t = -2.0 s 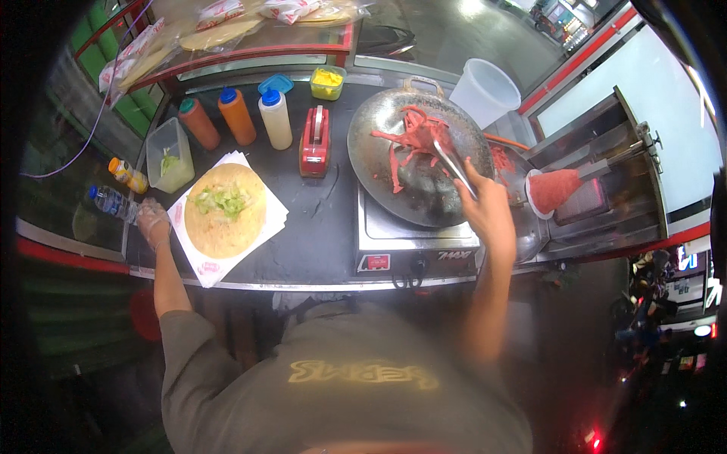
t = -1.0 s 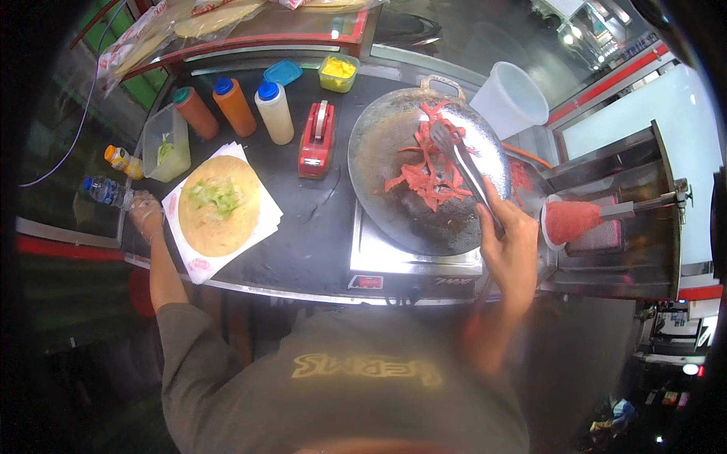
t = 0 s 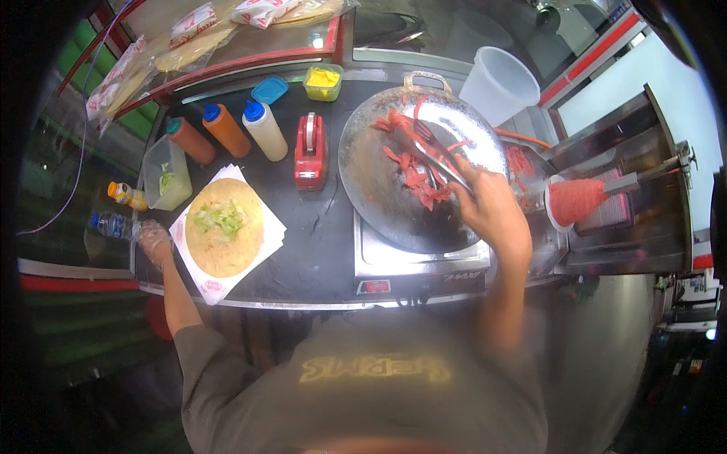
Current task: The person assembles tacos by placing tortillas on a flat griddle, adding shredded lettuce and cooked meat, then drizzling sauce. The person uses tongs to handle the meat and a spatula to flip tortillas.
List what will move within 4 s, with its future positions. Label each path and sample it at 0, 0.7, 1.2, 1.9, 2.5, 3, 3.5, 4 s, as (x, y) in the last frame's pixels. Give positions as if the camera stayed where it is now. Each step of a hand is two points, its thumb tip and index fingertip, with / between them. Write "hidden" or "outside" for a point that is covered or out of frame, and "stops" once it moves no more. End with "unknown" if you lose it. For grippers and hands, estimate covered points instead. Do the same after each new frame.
metal tongs: (441, 159) (464, 140) (435, 120) (444, 188) (458, 214) (461, 207) (471, 203) (459, 180)
bunch of red meat strips: (420, 162) (433, 159) (423, 147) (420, 175) (420, 189) (416, 183) (430, 161) (424, 146)
right hand: (463, 182)/(462, 155) (477, 162)/(477, 143) (452, 145)/(451, 121) (465, 208)/(462, 178) (473, 243)/(476, 215) (477, 244)/(481, 215) (486, 232)/(490, 204) (472, 196)/(476, 169)

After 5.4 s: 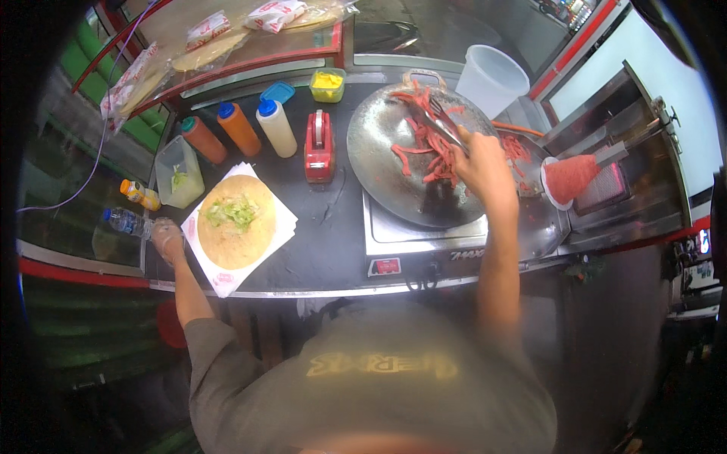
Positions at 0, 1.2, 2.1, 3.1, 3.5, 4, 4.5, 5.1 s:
metal tongs: (446, 127) (468, 179) (522, 219) (503, 175) (556, 203) (569, 233) (495, 191) (482, 157)
bunch of red meat strips: (434, 142) (452, 173) (467, 152) (466, 157) (467, 157) (467, 157) (460, 152) (454, 139)
right hand: (464, 147)/(467, 125) (480, 210)/(482, 183) (528, 246)/(538, 220) (510, 205)/(523, 181) (549, 221)/(558, 209) (564, 251)/(572, 239) (505, 212)/(510, 192) (490, 179)/(492, 161)

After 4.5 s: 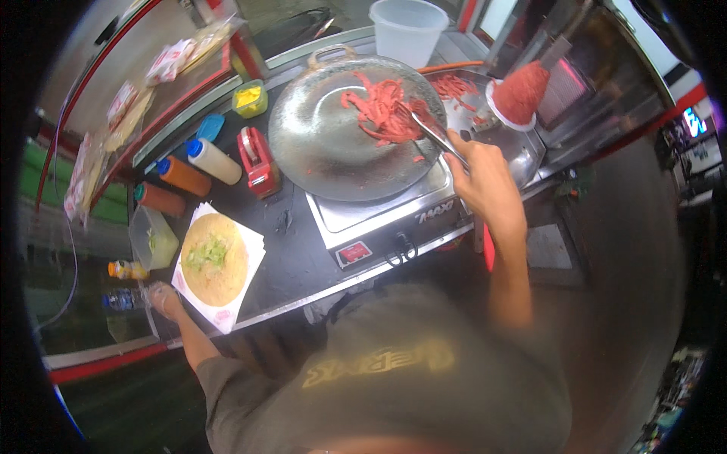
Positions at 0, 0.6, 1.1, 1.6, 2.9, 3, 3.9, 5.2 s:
metal tongs: (436, 137) (409, 107) (476, 124) (406, 129) (486, 119) (493, 122) hidden (275, 228)
bunch of red meat strips: (386, 111) (377, 101) (398, 108) (421, 109) (460, 106) stops
left hand: (161, 284)/(162, 285) (159, 284)/(161, 284) (159, 284)/(161, 284) (158, 285)/(159, 287) (157, 289)/(160, 291) (159, 292)/(161, 294) (170, 103)/(170, 90) outside
right hand: (455, 156)/(453, 133) (426, 127)/(423, 107) (483, 144)/(489, 115) (427, 157)/(426, 130) (512, 166)/(503, 133) (506, 156)/(507, 127) (293, 259)/(299, 271) (295, 255)/(299, 231)

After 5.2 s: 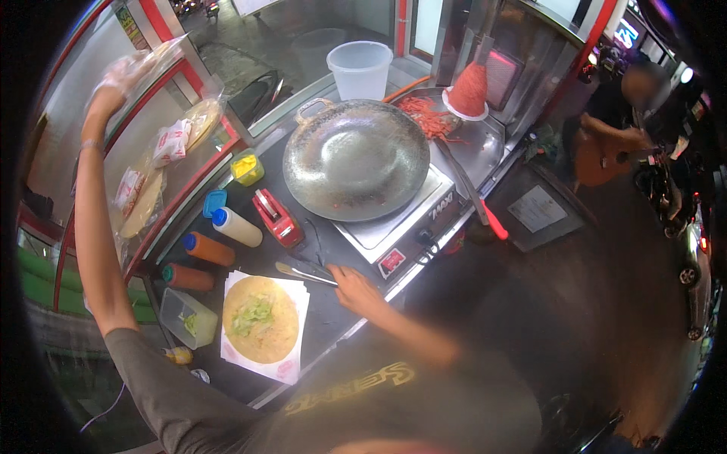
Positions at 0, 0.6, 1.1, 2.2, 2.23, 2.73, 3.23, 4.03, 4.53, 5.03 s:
long red-handled knife: (474, 193) (470, 190) (485, 202) (291, 142) (281, 148) (242, 156) (195, 112) (209, 214) (253, 169) (242, 121)
clear plastic pack of small tortillas: (153, 65) (155, 54) (136, 83) hidden hidden hidden hidden hidden hidden hidden
left hand: (145, 64)/(143, 60) (152, 53)/(152, 43) (115, 93)/(109, 81) unknown
right hand: (335, 290)/(331, 268) (506, 222)/(508, 213) (495, 232)/(498, 218) (328, 239)/(324, 179) (313, 239)/(308, 178) (262, 240)/(260, 176) (188, 166)/(182, 153) (243, 301)/(220, 224) (301, 253)/(270, 190) (282, 164)/(243, 147)

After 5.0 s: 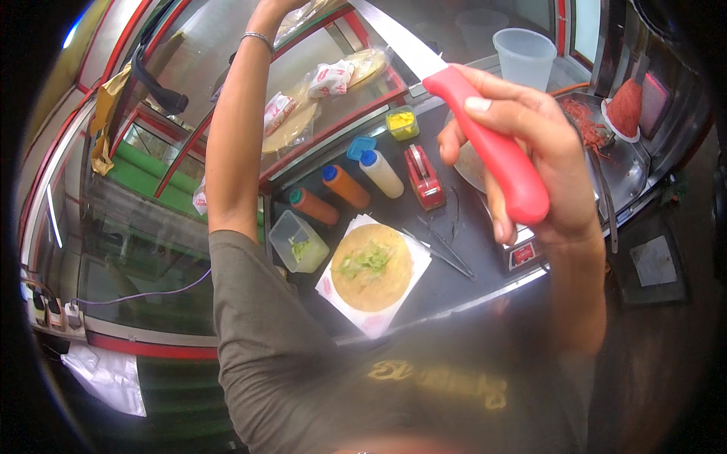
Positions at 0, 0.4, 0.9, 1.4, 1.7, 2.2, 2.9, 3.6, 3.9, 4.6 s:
long red-handled knife: (427, 66) (433, 43) (398, 58) (593, 147) (687, 243) (681, 258) (670, 279) (636, 293) (607, 298) (588, 305)
small pale tortilla: hidden hidden hidden hidden hidden hidden (292, 8) (518, 101) (534, 162) (500, 139)
right hand: (490, 103)/(435, 84) (483, 45)/(436, 62) (440, 49)/(394, 59) (604, 330)/(595, 251) (633, 360)/(646, 315) (626, 394)/(643, 368) (625, 379)/(651, 346) (609, 351)/(625, 339) (577, 355)/(591, 346) (570, 356)/(585, 347)

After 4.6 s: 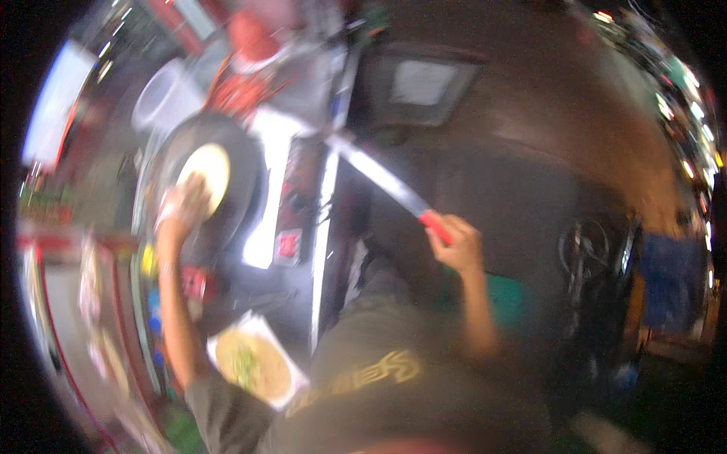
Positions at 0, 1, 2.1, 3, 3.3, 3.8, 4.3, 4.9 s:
metal tongs: (264, 303) (264, 303) (264, 303) (264, 303) (264, 303) (264, 303) (250, 308) (269, 155)
long red-handled knife: (392, 187) (355, 80) hidden hidden hidden (337, 113) stops
left hand: (204, 199)/(204, 183) (270, 252)/(269, 244) (295, 333)/(298, 324) (301, 323)/(308, 313) (302, 320)/(309, 314) (306, 331)/(304, 324) (288, 390)/(286, 386) (293, 385)/(288, 381)
right hand: (430, 229)/(431, 210) (332, 126)/(336, 130) (312, 216)/(302, 199) (303, 216)/(300, 209) (302, 220)/(300, 213) (308, 278)/(299, 258) (283, 308)/(266, 295) (302, 164)/(305, 153)

